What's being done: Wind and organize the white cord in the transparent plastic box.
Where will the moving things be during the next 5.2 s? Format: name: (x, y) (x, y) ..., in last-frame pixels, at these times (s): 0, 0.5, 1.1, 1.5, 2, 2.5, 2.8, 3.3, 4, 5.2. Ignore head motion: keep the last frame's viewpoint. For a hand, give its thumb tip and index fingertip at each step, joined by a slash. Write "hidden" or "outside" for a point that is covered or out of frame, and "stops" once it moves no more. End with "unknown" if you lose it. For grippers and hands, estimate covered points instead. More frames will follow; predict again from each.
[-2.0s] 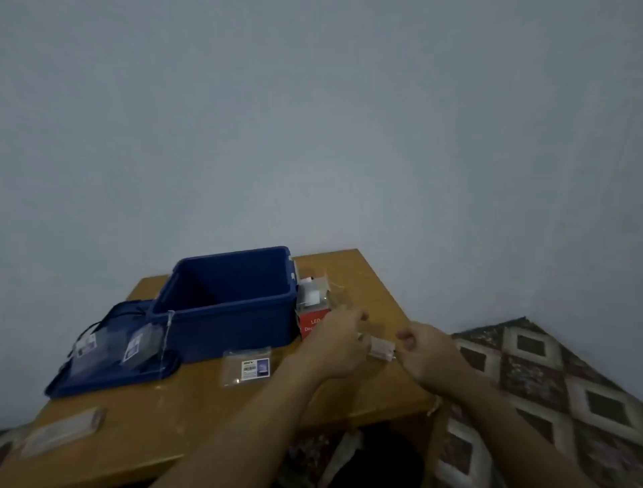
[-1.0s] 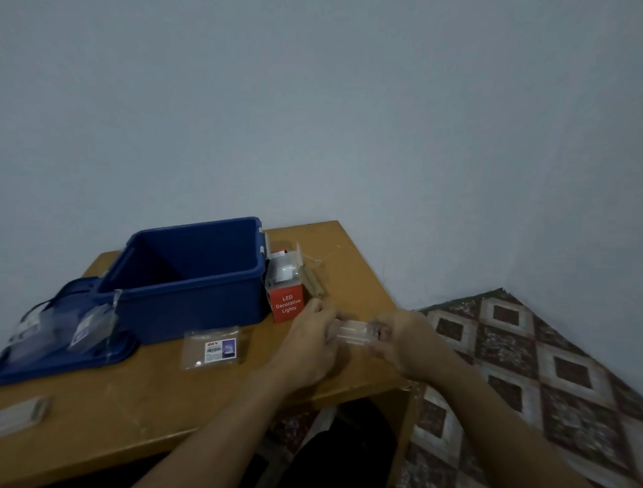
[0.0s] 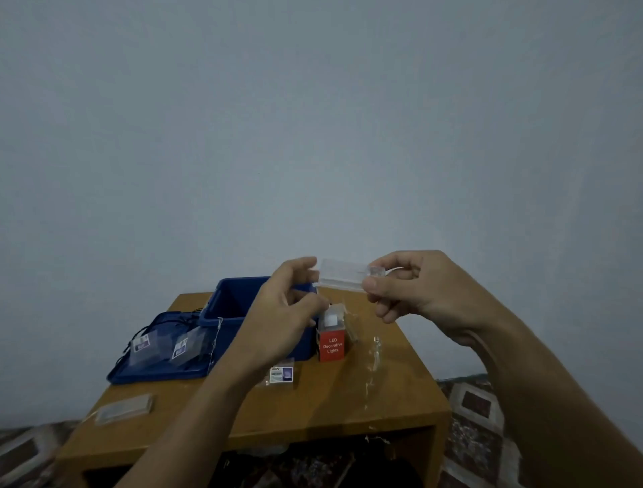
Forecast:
translucent plastic battery case with white string-light cord: (351, 276) (363, 263) (356, 289) (339, 298) (329, 265) (316, 281) (304, 285) (302, 269) (302, 279) (285, 289)
left hand: (324, 295)/(321, 258) (379, 331)/(379, 347) (330, 263)/(324, 285) (316, 256)/(322, 278) (326, 289)/(349, 308) (319, 305)/(328, 315) (312, 312)/(313, 314) (293, 302)/(306, 314) (294, 306)/(294, 343) (292, 300)/(289, 333)
right hand: (365, 284)/(367, 277) (386, 274)/(375, 265) (373, 295)/(371, 282) (355, 297)/(357, 286) (345, 269)/(340, 251) (328, 288)/(324, 277) (322, 287)/(311, 274) (304, 267)/(307, 260) (316, 278)/(303, 279) (296, 292)/(292, 273)

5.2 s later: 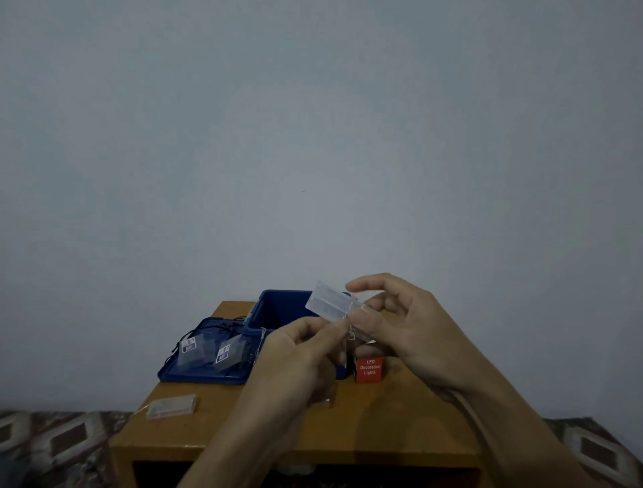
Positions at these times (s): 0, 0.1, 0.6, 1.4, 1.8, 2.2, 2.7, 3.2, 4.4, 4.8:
translucent plastic battery case with white string-light cord: (340, 307) (342, 302) (342, 304) (349, 294) (347, 296) (348, 355) (340, 292) (345, 296) (351, 296) (335, 344)
left hand: (346, 318)/(342, 351) (346, 320)/(344, 347) (336, 334)/(346, 336) (332, 328)/(339, 364) (333, 327)/(334, 361) (332, 312)/(315, 339) (351, 302)/(355, 332) (326, 301)/(346, 310) (321, 315)/(320, 350) (323, 316)/(315, 351)
right hand: (350, 311)/(346, 292) (351, 307)/(346, 288) (355, 309)/(354, 298) (362, 295)/(356, 288) (365, 296)/(353, 288) (360, 345)/(345, 336) (342, 306)/(354, 296) (358, 298)/(353, 281) (368, 300)/(357, 291) (349, 339)/(338, 324)

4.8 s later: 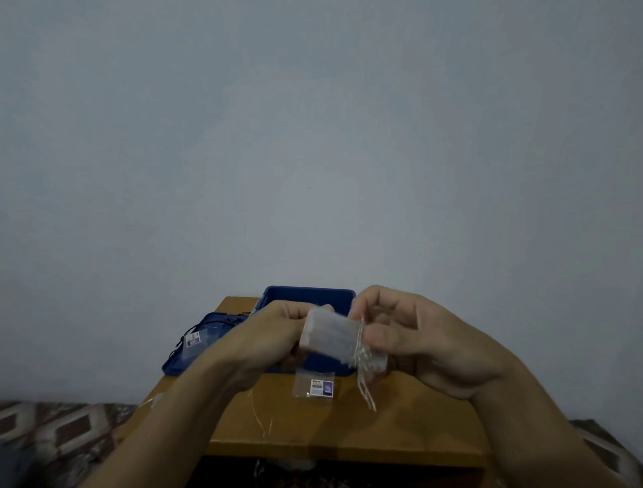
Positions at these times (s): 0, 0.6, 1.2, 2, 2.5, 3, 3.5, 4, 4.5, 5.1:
translucent plastic battery case with white string-light cord: (345, 341) (350, 301) (349, 300) (351, 304) (349, 303) (346, 341) (345, 319) (345, 296) stops
left hand: (332, 314)/(324, 348) (348, 302)/(366, 322) (322, 314)/(340, 308) (328, 322)/(344, 325) (330, 323)/(350, 342) (326, 309)/(316, 341) (337, 287)/(333, 320) (317, 303)/(338, 300) (318, 314)/(335, 306) (317, 313)/(335, 303)
right hand: (361, 337)/(348, 322) (356, 306)/(362, 298) (359, 302)/(356, 278) (367, 304)/(360, 293) (368, 303)/(357, 291) (366, 336)/(343, 323) (348, 311)/(350, 299) (356, 299)/(349, 275) (357, 302)/(355, 290) (358, 298)/(357, 280)

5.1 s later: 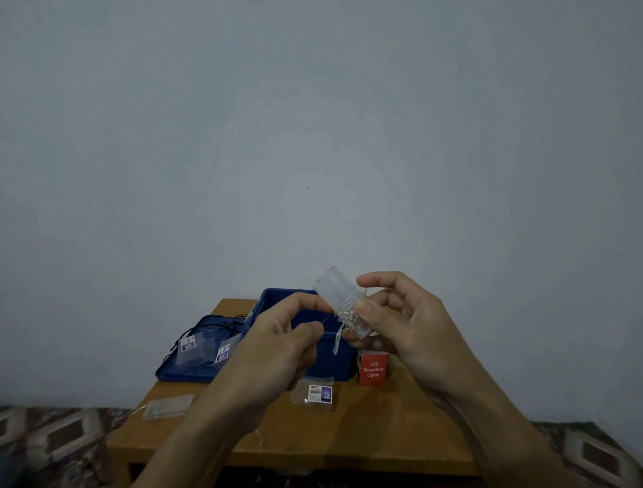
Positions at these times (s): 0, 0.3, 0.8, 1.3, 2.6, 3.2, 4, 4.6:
translucent plastic battery case with white string-light cord: (345, 301) (347, 302) (350, 349) (333, 343) (340, 313) (343, 318) (341, 354) (347, 336)
left hand: (316, 319)/(334, 308) (314, 315)/(327, 328) (330, 333)/(314, 363) (335, 301)/(328, 331) (319, 317)/(340, 331) (327, 327)/(348, 348) (324, 330)/(318, 358) (342, 318)/(334, 350)
right hand: (359, 303)/(357, 284) (364, 306)/(357, 297) (371, 346)/(345, 336) (343, 335)/(344, 328) (360, 314)/(347, 297) (362, 314)/(352, 300) (358, 349)/(337, 331) (348, 325)/(348, 313)

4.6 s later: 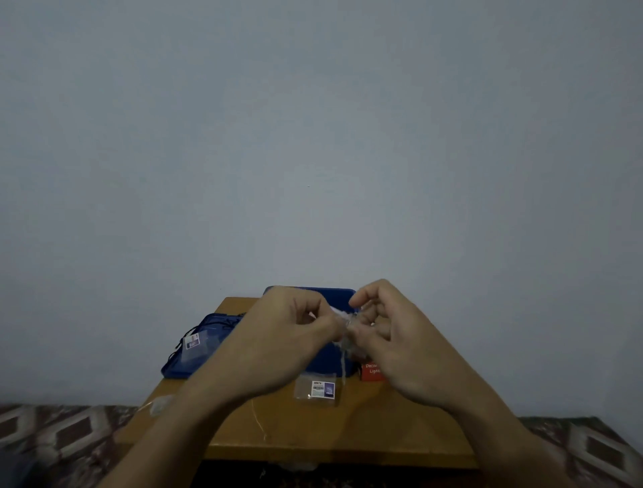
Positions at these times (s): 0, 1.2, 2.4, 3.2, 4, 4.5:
translucent plastic battery case with white string-light cord: (348, 331) (344, 315) (324, 358) (342, 324) (338, 327) (337, 340)
left hand: (342, 314)/(335, 345) (323, 324)/(347, 329) (315, 346)/(293, 351) (326, 330)/(329, 350) (322, 327)/(335, 327) (318, 337)/(331, 314)
right hand: (349, 321)/(349, 309) (358, 314)/(352, 299) (335, 345)/(326, 337) (352, 317)/(344, 306) (355, 323)/(346, 311) (342, 325)/(337, 326)

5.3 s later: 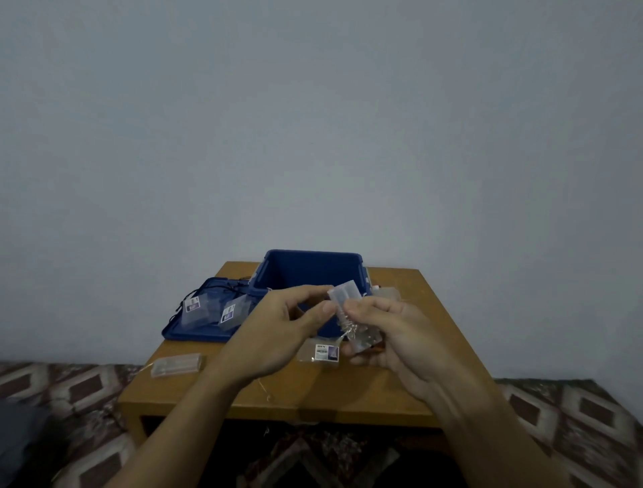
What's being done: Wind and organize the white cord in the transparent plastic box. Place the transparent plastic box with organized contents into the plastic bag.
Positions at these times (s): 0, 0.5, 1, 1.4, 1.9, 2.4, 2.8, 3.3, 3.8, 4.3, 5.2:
translucent plastic battery case with white string-light cord: (355, 316) (356, 355) (344, 356) (343, 357) (320, 311) (321, 332) (313, 339) (316, 346) (318, 356) stops
left hand: (329, 298)/(344, 288) (304, 339)/(293, 330) (304, 350)/(296, 324) (304, 360)/(300, 328) (305, 358)/(301, 329) (306, 360)/(301, 330) (307, 362)/(300, 329) (311, 362)/(313, 334) (312, 362)/(313, 353) (301, 345)/(296, 333) (299, 341)/(303, 340)
right hand: (341, 305)/(335, 314) (349, 345)/(342, 356) (338, 345)/(334, 351) (339, 346)/(332, 352) (315, 312)/(318, 310) (313, 333)/(318, 323) (308, 341)/(312, 335) (308, 351)/(311, 333) (326, 361)/(324, 352) (332, 346)/(328, 339) (336, 347)/(330, 340)

